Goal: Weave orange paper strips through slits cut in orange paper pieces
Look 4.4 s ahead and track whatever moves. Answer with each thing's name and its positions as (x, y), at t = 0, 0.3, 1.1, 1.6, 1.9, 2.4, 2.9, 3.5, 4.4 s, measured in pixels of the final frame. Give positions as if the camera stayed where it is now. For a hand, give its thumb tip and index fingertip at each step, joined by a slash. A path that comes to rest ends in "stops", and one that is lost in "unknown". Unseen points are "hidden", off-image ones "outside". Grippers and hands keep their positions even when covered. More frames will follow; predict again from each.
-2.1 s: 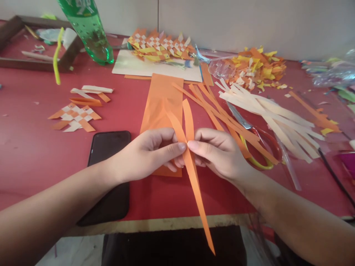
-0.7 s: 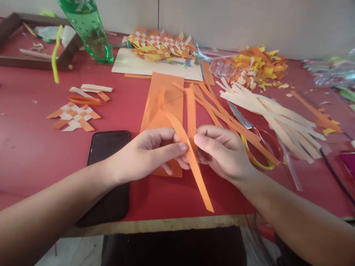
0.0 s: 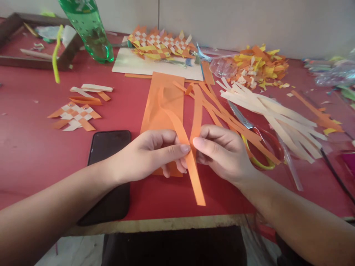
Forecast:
narrow orange paper strip, split lengthwise: (189, 148) (188, 144) (185, 135) (188, 138) (184, 131) (185, 128) (183, 129) (184, 128) (203, 141)
left hand: (194, 148)/(186, 161) (192, 147)/(184, 158) (192, 147)/(183, 158) (200, 155)/(191, 164) (195, 155)/(186, 159) (190, 146)/(184, 157) (192, 149)/(182, 159) (192, 159)/(183, 162) (198, 173)/(182, 193)
right hand: (194, 139)/(199, 150) (190, 147)/(202, 157) (188, 141)/(197, 155) (192, 134)/(199, 149) (190, 140)/(199, 157) (191, 139)/(201, 155) (190, 144)/(199, 156) (191, 145)/(202, 155) (205, 104)/(207, 118)

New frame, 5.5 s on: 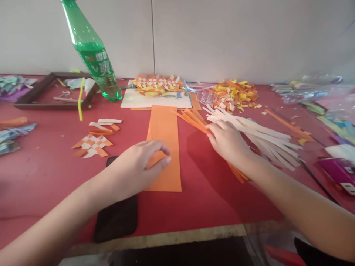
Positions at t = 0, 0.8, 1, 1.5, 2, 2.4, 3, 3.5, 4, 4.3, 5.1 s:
wide orange paper sheet: (164, 145) (184, 163) (186, 167) (188, 164) (179, 163) (178, 161) (179, 162) (179, 162) (178, 162) stops
left hand: (172, 157)/(170, 156) (178, 177)/(172, 158) (180, 179)/(170, 161) (177, 173)/(174, 153) (174, 179)/(171, 150) (164, 164)/(161, 144) (182, 183)/(173, 148) (182, 189)/(172, 149) (181, 189)/(171, 150) (182, 188)/(172, 151) (184, 189)/(171, 151)
right hand: (212, 134)/(206, 130) (181, 154)/(183, 138) (187, 148)/(190, 134) (195, 151)/(192, 144) (197, 203)/(181, 164) (190, 199)/(177, 166) (189, 200)/(177, 167) (188, 200)/(177, 167) (188, 199)/(176, 167) (188, 199)/(175, 166) (171, 138)/(164, 130)

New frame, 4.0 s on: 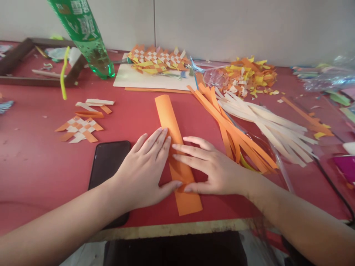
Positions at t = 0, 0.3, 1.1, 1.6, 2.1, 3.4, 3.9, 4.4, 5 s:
right hand: (185, 191)/(174, 156) (185, 192)/(173, 156) (171, 124)/(162, 115) (173, 125)/(165, 114) (171, 126)/(163, 115) (182, 117)/(173, 113) (171, 112)/(167, 91) (176, 119)/(172, 92) (176, 118)/(174, 86)

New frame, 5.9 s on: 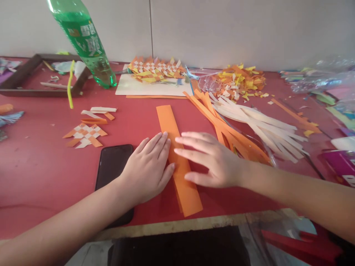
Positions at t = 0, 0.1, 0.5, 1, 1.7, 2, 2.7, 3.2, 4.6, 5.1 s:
right hand: (185, 176)/(176, 151) (188, 194)/(178, 165) (193, 208)/(179, 183) (193, 209)/(178, 184) (187, 155)/(180, 143) (192, 158)/(181, 151) (220, 203)/(198, 199) (201, 162)/(185, 161) (173, 117)/(170, 100) (180, 133)/(171, 105)

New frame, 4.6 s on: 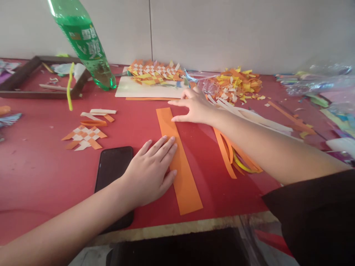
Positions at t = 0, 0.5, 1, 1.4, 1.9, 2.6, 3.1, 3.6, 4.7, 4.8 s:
wide orange paper sheet: (179, 158) (178, 158) (178, 158) (178, 158) (178, 159) (194, 175) (191, 187) (193, 191) (203, 188) (203, 188)
left hand: (175, 169)/(177, 145) (174, 169)/(176, 145) (174, 169)/(176, 144) (174, 170)/(175, 148) (173, 169)/(176, 146) (170, 151)/(158, 126) (164, 151)/(160, 129) (175, 148)/(161, 115) (176, 144)/(173, 131) (176, 142)/(175, 141)
right hand: (173, 119)/(169, 103) (179, 135)/(170, 107) (186, 154)/(173, 126) (193, 179)/(176, 148) (202, 215)/(176, 174) (179, 167)/(174, 145) (183, 159)/(178, 143) (182, 152)/(191, 160) (190, 144)/(187, 140) (188, 148)/(187, 139)

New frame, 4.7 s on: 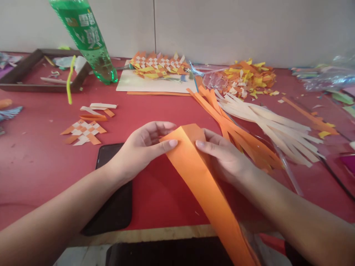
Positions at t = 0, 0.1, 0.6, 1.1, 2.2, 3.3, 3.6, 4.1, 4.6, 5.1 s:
wide orange paper sheet: (208, 191) (208, 191) (200, 208) (204, 202) (205, 204) (202, 201) (202, 200) (200, 195) stops
left hand: (178, 141)/(176, 127) (179, 139)/(178, 138) (187, 152)/(183, 158) (184, 144)/(179, 151) (184, 149)/(182, 156) (181, 143)/(177, 150) (177, 137)/(173, 146) (178, 136)/(170, 142) stops
right hand: (194, 142)/(191, 138) (192, 146)/(190, 136) (186, 150)/(193, 147) (186, 147)/(191, 145) (185, 150)/(188, 147) (187, 144)/(191, 147) (187, 143)/(187, 142) (190, 138)/(190, 138) (190, 138)/(191, 139) (191, 138)/(194, 140)

